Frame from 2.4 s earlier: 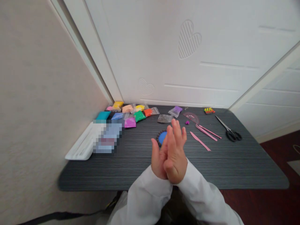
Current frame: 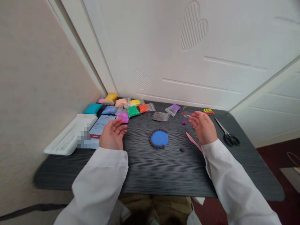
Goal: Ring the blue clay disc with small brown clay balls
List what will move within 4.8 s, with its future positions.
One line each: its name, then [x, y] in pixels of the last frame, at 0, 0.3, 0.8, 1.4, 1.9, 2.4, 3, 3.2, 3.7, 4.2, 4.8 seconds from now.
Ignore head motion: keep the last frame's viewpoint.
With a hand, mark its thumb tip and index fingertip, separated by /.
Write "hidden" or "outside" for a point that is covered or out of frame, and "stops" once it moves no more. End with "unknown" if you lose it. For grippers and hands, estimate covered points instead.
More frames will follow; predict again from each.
left hand: [112, 121]/[120, 120] [132, 118]/[136, 118] [132, 108]/[139, 111] [129, 107]/[140, 111] [128, 106]/[140, 111] [130, 106]/[140, 111] stops
right hand: [200, 118]/[194, 112] [169, 150]/[168, 130] [169, 156]/[168, 134] [171, 154]/[173, 132] [173, 153]/[174, 131] [187, 132]/[188, 130] [184, 148]/[189, 149] [185, 142]/[191, 147] [178, 138]/[183, 142] stops

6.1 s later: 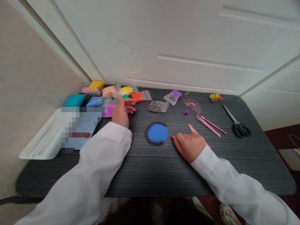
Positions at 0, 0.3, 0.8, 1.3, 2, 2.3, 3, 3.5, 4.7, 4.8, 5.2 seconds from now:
brown clay piece: hidden hidden [185, 144] [181, 142] stops
right hand: [179, 136]/[184, 140] [178, 137]/[183, 141] [185, 130]/[192, 136] [181, 141]/[187, 143] [183, 144]/[187, 143] [183, 134]/[189, 139] [178, 133]/[184, 138] [178, 133]/[184, 138] [183, 129]/[191, 136] [180, 129]/[188, 135] [178, 132]/[185, 137]

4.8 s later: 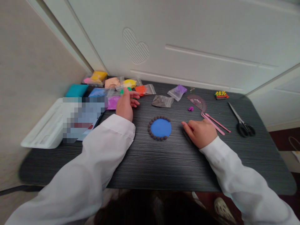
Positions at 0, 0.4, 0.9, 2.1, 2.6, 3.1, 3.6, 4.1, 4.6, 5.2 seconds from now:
small brown clay ball: hidden hidden hidden hidden [184, 124] [169, 119] [168, 120] [168, 120] [169, 122] [169, 122]
left hand: [124, 87]/[138, 95] [123, 87]/[138, 95] [123, 87]/[138, 95] [129, 88]/[140, 96] [158, 113]/[160, 110] [161, 118]/[167, 116] [162, 119]/[167, 118] [162, 120]/[167, 119] [159, 115]/[162, 111] [158, 113]/[161, 107]
right hand: [184, 125]/[191, 132] [181, 128]/[188, 133] [182, 128]/[188, 133] [182, 129]/[188, 135] [185, 126]/[190, 132] [173, 123]/[170, 119] [171, 122]/[169, 120] [171, 123]/[170, 121] [198, 118]/[200, 120] [188, 141]/[185, 137]

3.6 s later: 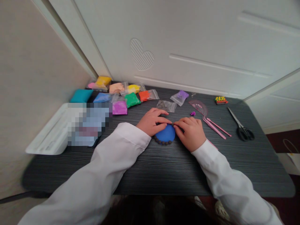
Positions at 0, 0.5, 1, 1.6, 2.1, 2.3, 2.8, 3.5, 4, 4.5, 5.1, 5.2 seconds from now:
left hand: [166, 124]/[171, 123] [166, 125]/[171, 124] [164, 120]/[167, 116] [163, 118]/[166, 112] [163, 118]/[167, 112] [163, 117]/[166, 112] [162, 117]/[166, 111] [161, 115]/[164, 111] [160, 115]/[164, 111] [151, 107]/[154, 106] [141, 101]/[143, 99] [139, 100]/[142, 98]
right hand: [176, 127]/[173, 125] [175, 127]/[174, 126] [202, 123]/[203, 125] [192, 145]/[189, 141] [184, 126]/[183, 118] [182, 128]/[183, 118] [182, 129]/[184, 120] [183, 129]/[187, 120] [183, 131]/[187, 121] [181, 131]/[187, 119] [181, 134]/[185, 120] [181, 131]/[186, 118]

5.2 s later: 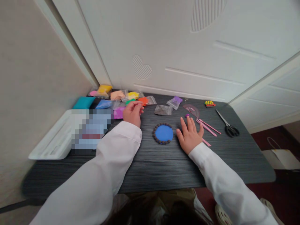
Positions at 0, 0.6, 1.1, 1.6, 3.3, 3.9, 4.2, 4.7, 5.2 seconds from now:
pink plastic clay knife: [204, 141] hidden hidden [197, 135] [208, 135] stops
right hand: [178, 131]/[182, 119] [186, 129]/[185, 122] [184, 132]/[187, 135] [202, 142]/[197, 134] unknown

